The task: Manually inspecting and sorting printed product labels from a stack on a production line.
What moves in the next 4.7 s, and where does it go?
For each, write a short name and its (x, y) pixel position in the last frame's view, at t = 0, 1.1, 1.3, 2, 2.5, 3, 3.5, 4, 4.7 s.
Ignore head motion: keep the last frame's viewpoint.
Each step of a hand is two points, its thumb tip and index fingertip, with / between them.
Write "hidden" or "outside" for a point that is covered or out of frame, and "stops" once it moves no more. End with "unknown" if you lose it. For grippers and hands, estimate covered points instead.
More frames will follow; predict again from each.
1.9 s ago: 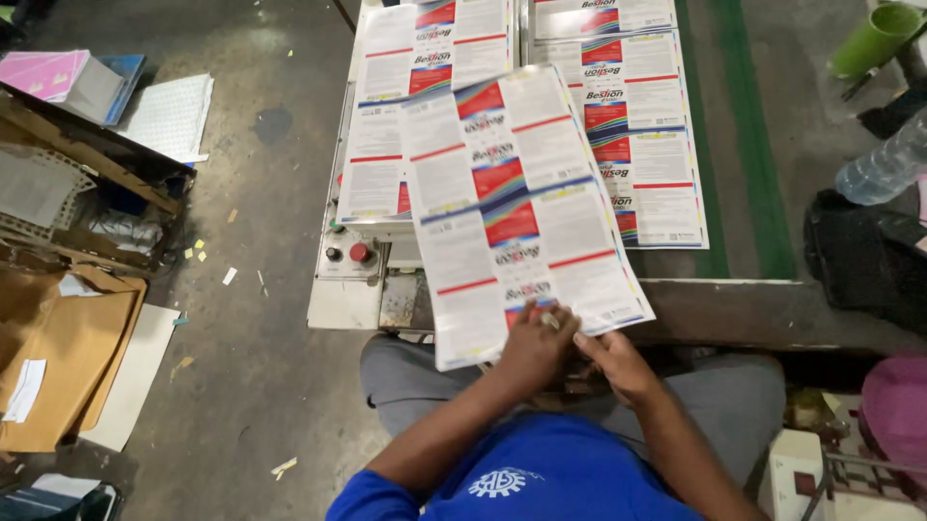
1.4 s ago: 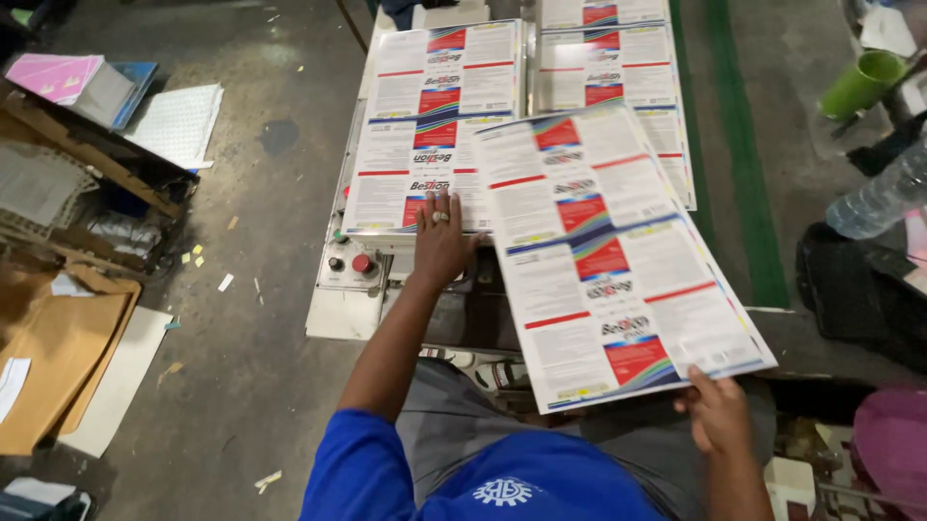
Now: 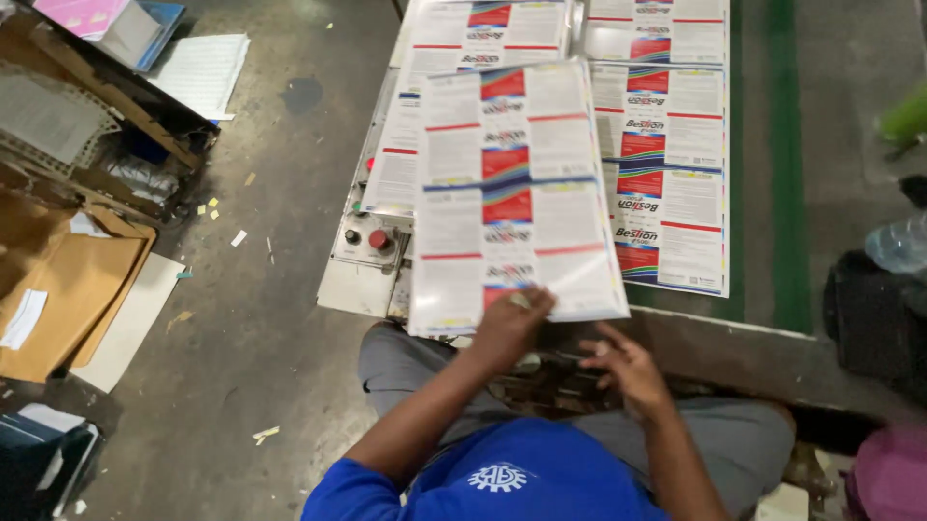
printed label sheet: (505, 184) (642, 269) (642, 255) (643, 156) (656, 93) (656, 93) (656, 93) hidden hidden
printed label sheet: (456, 51) (489, 128) (499, 139) (493, 148) (561, 196) (652, 259) (648, 212) (798, 115) (798, 115)
printed label sheet: hidden hidden hidden (395, 116) (395, 116) (472, 108) (491, 140) (557, 173) (696, 257)
left hand: (535, 324)/(550, 299) (456, 229)/(457, 217) (463, 249)/(465, 237) (465, 267)/(473, 250) (577, 340)/(574, 300) (466, 239)/(460, 209) (471, 258)/(474, 247) (534, 320)/(553, 299) (471, 240)/(462, 206)
right hand: (607, 346)/(604, 329) (696, 416)/(689, 410) (690, 397)/(686, 389) (679, 270)/(676, 266) (613, 330)/(607, 319) (701, 395)/(699, 390) (662, 322)/(665, 312) (583, 333)/(582, 316) (712, 400)/(707, 395)

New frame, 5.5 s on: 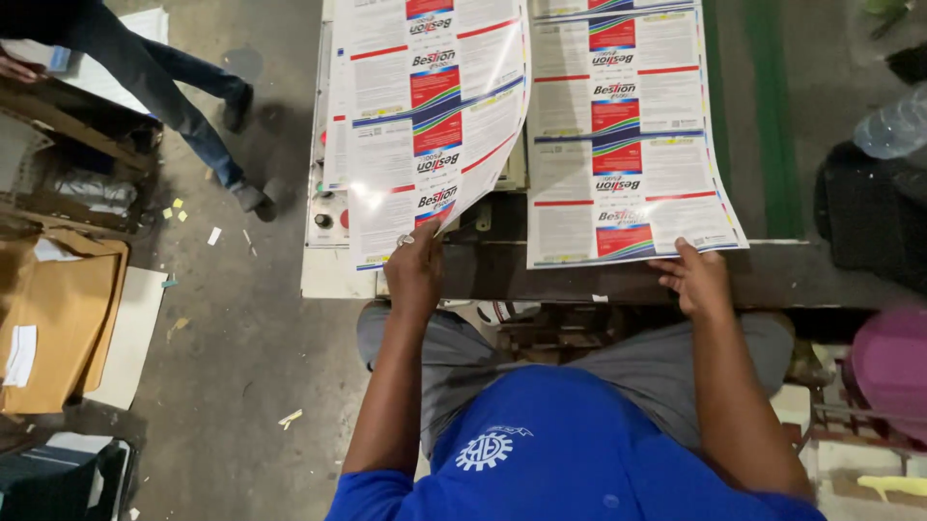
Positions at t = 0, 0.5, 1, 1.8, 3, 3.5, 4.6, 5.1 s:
printed label sheet: (617, 137) (619, 37) (619, 37) (619, 37) hidden hidden hidden hidden
printed label sheet: (436, 110) (503, 149) (630, 181) (621, 166) (616, 27) (616, 27) hidden hidden
printed label sheet: hidden (415, 39) (415, 39) (441, 117) (646, 207) (620, 199) (665, 29) (665, 29)
printed label sheet: hidden hidden hidden hidden (430, 52) (432, 104) (651, 155) (694, 193)
printed label sheet: hidden hidden hidden hidden hidden hidden (430, 38) (428, 57)
left hand: (437, 241)/(436, 223) (562, 294)/(567, 267) (464, 207)/(431, 164) (459, 238)/(459, 231) (436, 198)/(423, 170) (447, 234)/(448, 224) (505, 229)/(505, 198) (437, 197)/(438, 181)
right hand: (677, 244)/(676, 239) (583, 281)/(575, 266) (714, 317)/(712, 308) (670, 275)/(667, 267) (716, 339)/(715, 335) (683, 329)/(679, 323) (662, 280)/(655, 276) (700, 331)/(696, 326)

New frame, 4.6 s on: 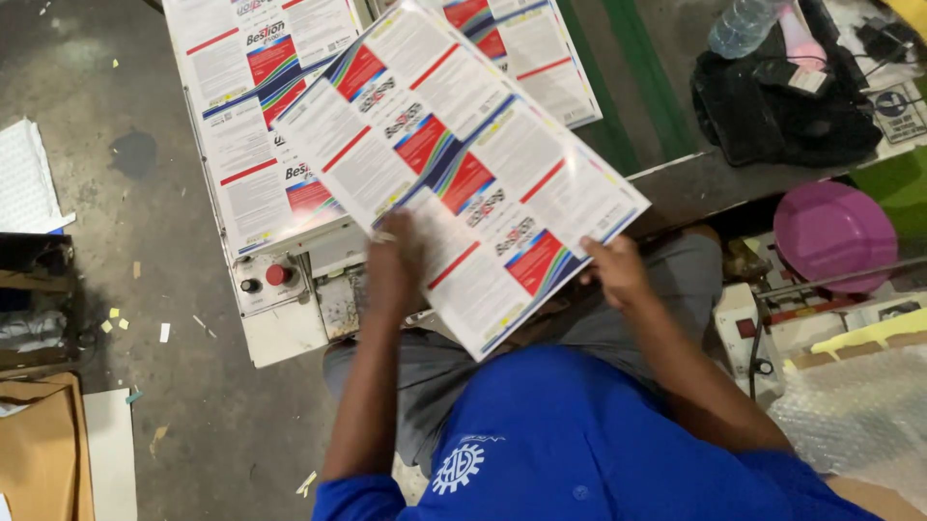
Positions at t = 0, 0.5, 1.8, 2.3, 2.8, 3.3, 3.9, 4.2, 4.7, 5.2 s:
printed label sheet: (443, 164) (526, 176) (328, 54) (328, 54) (328, 54) hidden hidden hidden hidden hidden
printed label sheet: (275, 84) (282, 103) (343, 176) (482, 159) (527, 182) (492, 109) (465, 47) (465, 47) (465, 47) hidden
printed label sheet: hidden hidden (115, 135) (115, 135) (218, 161) (252, 180) (394, 195) (484, 177) (501, 187) outside
printed label sheet: hidden hidden hidden hidden hidden hidden (267, 100) (267, 100) (297, 137) (298, 168)
left hand: (419, 244)/(408, 214) (345, 233)/(340, 217) (461, 279)/(455, 266) (375, 213)/(341, 191) (352, 239)/(350, 239) (381, 269)/(376, 251) (453, 246)/(447, 230) (388, 227)/(346, 197) (365, 253)/(360, 244) (401, 277)/(393, 255)
right hand: (582, 243)/(575, 242) (633, 277)/(629, 274) (519, 259)/(513, 240) (618, 243)/(614, 233) (632, 272)/(629, 264) (574, 187)/(569, 183) (582, 242)/(578, 229) (646, 250)/(648, 230) (629, 271)/(630, 261) (598, 225)/(595, 217)

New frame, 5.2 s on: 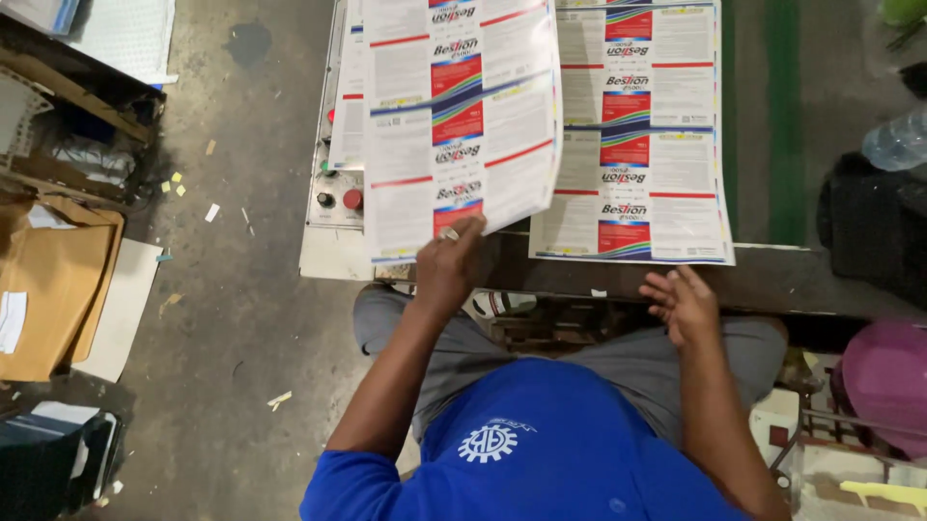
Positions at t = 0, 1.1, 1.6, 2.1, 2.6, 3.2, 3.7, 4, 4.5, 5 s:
printed label sheet: (456, 101) (432, 46) (622, 124) (597, 105) outside outside outside outside hidden hidden
printed label sheet: hidden outside outside (416, 42) (422, 74) (596, 152) (609, 162) (605, 118) (564, 2) (564, 2)
printed label sheet: hidden hidden hidden hidden (328, 56) (328, 56) (424, 68) (427, 83) (478, 133) (595, 161)
left hand: (478, 245)/(480, 222) (512, 232)/(516, 213) (495, 191)/(475, 154) (439, 190)/(440, 180) (493, 232)/(499, 206) (466, 186)/(435, 141) (439, 202)/(439, 197) (442, 215)/(444, 201) (576, 292)/(573, 257) (455, 192)/(422, 147)
right hand: (672, 273)/(670, 264) (576, 235)/(574, 221) (672, 279)/(666, 268) (654, 243)/(648, 239) (612, 239)/(608, 225) (700, 294)/(697, 286) (679, 296)/(677, 287) (662, 234)/(660, 226) (585, 274)/(577, 261) (706, 306)/(704, 297)

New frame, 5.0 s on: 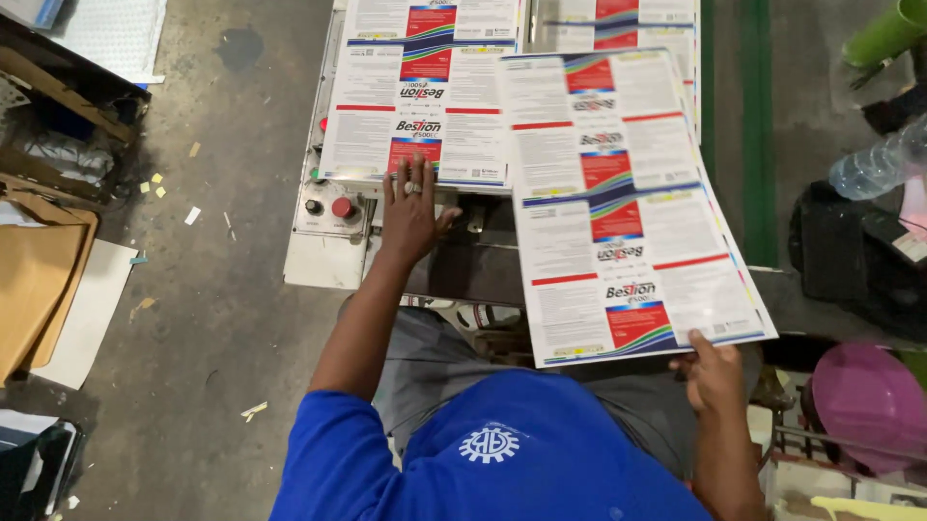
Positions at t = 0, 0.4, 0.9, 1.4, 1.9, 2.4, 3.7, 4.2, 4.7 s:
printed label sheet: (611, 195) (626, 217) (616, 92) (616, 92) (616, 92) (616, 92) hidden hidden hidden
printed label sheet: (427, 43) (443, 80) (451, 115) (520, 176) (623, 217) (638, 223) (611, 65) stops
printed label sheet: hidden hidden hidden (411, 86) (411, 86) (453, 119) (537, 187) (631, 231) (611, 171)
printed label sheet: hidden hidden hidden hidden hidden hidden (431, 48) (431, 48) (437, 92)
left hand: (455, 207)/(425, 161) (432, 209)/(434, 197) (453, 250)/(454, 229) (580, 320)/(579, 298) (458, 210)/(433, 164) (443, 238)/(444, 223) (535, 267)/(529, 236) (443, 187)/(440, 160) (447, 213)/(448, 211)
right hand: (693, 331)/(691, 322) (677, 354)/(671, 352) (661, 290)/(655, 284) (597, 307)/(587, 299) (690, 352)/(687, 344) (661, 356)/(656, 346) (638, 308)/(633, 301) (690, 356)/(685, 348) (658, 269)/(652, 262)

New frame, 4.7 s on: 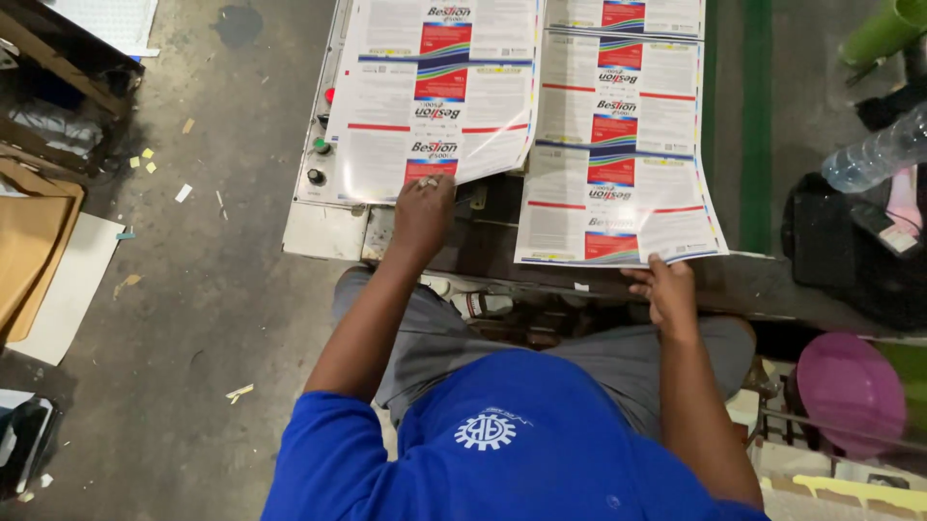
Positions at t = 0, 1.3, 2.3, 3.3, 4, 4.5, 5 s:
printed label sheet: (613, 151) (625, 37) hidden hidden hidden hidden hidden
printed label sheet: (443, 61) (634, 212) (632, 60) (632, 60) (632, 60) hidden hidden
printed label sheet: hidden (443, 34) (506, 120) (624, 213) (615, 148) (608, 38) (608, 38)
printed label sheet: hidden hidden (367, 49) (445, 67) (451, 99) (459, 108) (537, 158)
left hand: (447, 191)/(448, 189) (434, 177)/(436, 156) (552, 294)/(558, 262) (439, 192)/(441, 186) (447, 222)/(448, 207) (481, 245)/(489, 219) (533, 241)/(526, 207)
right hand: (652, 255)/(646, 249) (695, 351)/(693, 344) (588, 298)/(580, 285) (678, 354)/(672, 349) (656, 265)/(649, 258) (618, 251)/(616, 238) (631, 291)/(626, 285)

